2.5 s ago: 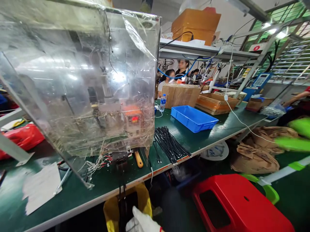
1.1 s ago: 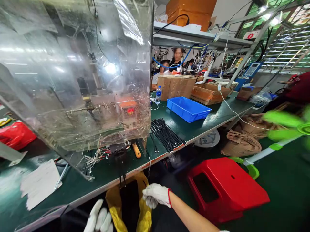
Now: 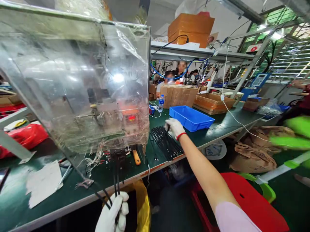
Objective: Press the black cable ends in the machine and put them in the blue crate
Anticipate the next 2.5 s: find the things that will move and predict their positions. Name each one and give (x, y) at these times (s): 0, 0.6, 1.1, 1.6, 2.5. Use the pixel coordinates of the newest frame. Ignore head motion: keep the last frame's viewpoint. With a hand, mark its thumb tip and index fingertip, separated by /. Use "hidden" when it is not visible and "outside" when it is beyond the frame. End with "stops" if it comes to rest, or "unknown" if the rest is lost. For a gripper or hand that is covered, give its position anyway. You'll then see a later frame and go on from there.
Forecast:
bunch of black cables with pink wire ends: (106, 200) outside (105, 230) (103, 221) outside
pair of black cables: (117, 180) outside hidden hidden hidden
pair of black cables: (168, 129) (123, 196) (122, 190) (124, 186) (121, 180)
left hand: (121, 195)/(126, 197) outside (116, 218)/(121, 216) (113, 206)/(116, 203) (107, 220)/(111, 218)
right hand: (167, 121)/(166, 123) (118, 191)/(117, 188) (116, 170)/(114, 170) (118, 172)/(118, 186) (117, 165)/(115, 177)

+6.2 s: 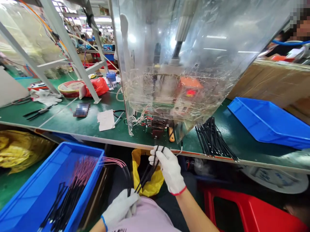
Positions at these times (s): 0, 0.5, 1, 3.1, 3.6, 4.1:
bunch of black cables with pink wire ends: (140, 158) (138, 169) (136, 169) (134, 177) (144, 174) (110, 190)
pair of black cables: (153, 166) (154, 154) (156, 149) (146, 175) hidden hidden
right hand: (156, 151)/(156, 150) (154, 138)/(151, 141) (154, 135)/(154, 143) (149, 160)/(149, 163) (150, 156)/(150, 159) (155, 155)/(156, 156)

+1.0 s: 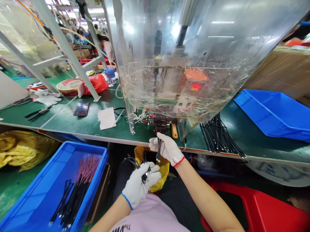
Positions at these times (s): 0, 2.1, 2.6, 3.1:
bunch of black cables with pink wire ends: (139, 168) (137, 175) (147, 172) (113, 189)
pair of black cables: (159, 148) (149, 172) hidden hidden
left hand: (148, 164)/(151, 164) (144, 182)/(143, 191) (147, 184)/(144, 193) (127, 199)/(124, 210)
right hand: (156, 133)/(156, 141) (152, 157)/(151, 160) (152, 153)/(152, 156) (158, 152)/(159, 152)

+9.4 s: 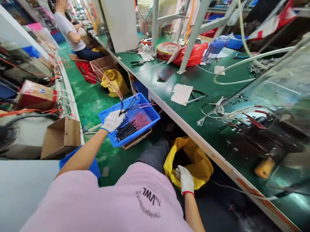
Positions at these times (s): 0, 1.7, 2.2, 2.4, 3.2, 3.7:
wooden-handled scraper: (265, 168) hidden (263, 174) (281, 161) (300, 175) outside
left hand: (126, 113)/(126, 115) (183, 105)/(180, 103) (186, 100)/(183, 98) (185, 99)/(182, 99) (184, 98)/(180, 100) (183, 97)/(181, 100)

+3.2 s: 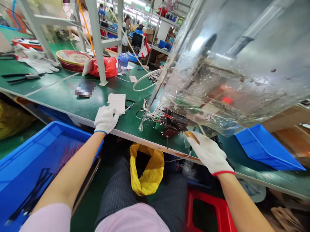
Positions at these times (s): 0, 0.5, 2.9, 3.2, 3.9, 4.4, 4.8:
wooden-handled scraper: (189, 135) (190, 125) (178, 135) stops
pair of black cables: hidden hidden (234, 158) (168, 166) (166, 165) (172, 150) (168, 146)
left hand: (118, 112)/(116, 114) (117, 112)/(116, 114) (164, 173)/(163, 167) (158, 181)/(156, 179) unknown
right hand: (190, 137)/(190, 133) (186, 127)/(186, 125) (239, 153)/(225, 148) (169, 157)/(163, 154) (166, 149)/(163, 146) (168, 136)/(167, 143) (168, 132)/(167, 138)

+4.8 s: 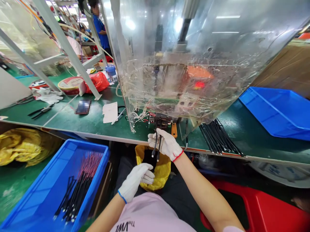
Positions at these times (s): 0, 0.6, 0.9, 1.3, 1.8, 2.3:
left hand: (147, 165)/(151, 168) (148, 164)/(150, 166) (145, 148)/(149, 149) (159, 143)/(161, 143) (165, 154)/(160, 157) (163, 153)/(158, 158)
right hand: (157, 130)/(154, 136) (156, 129)/(154, 134) (157, 128)/(154, 134) (169, 170)/(168, 176) (216, 123)/(215, 124) (209, 123)/(210, 122)

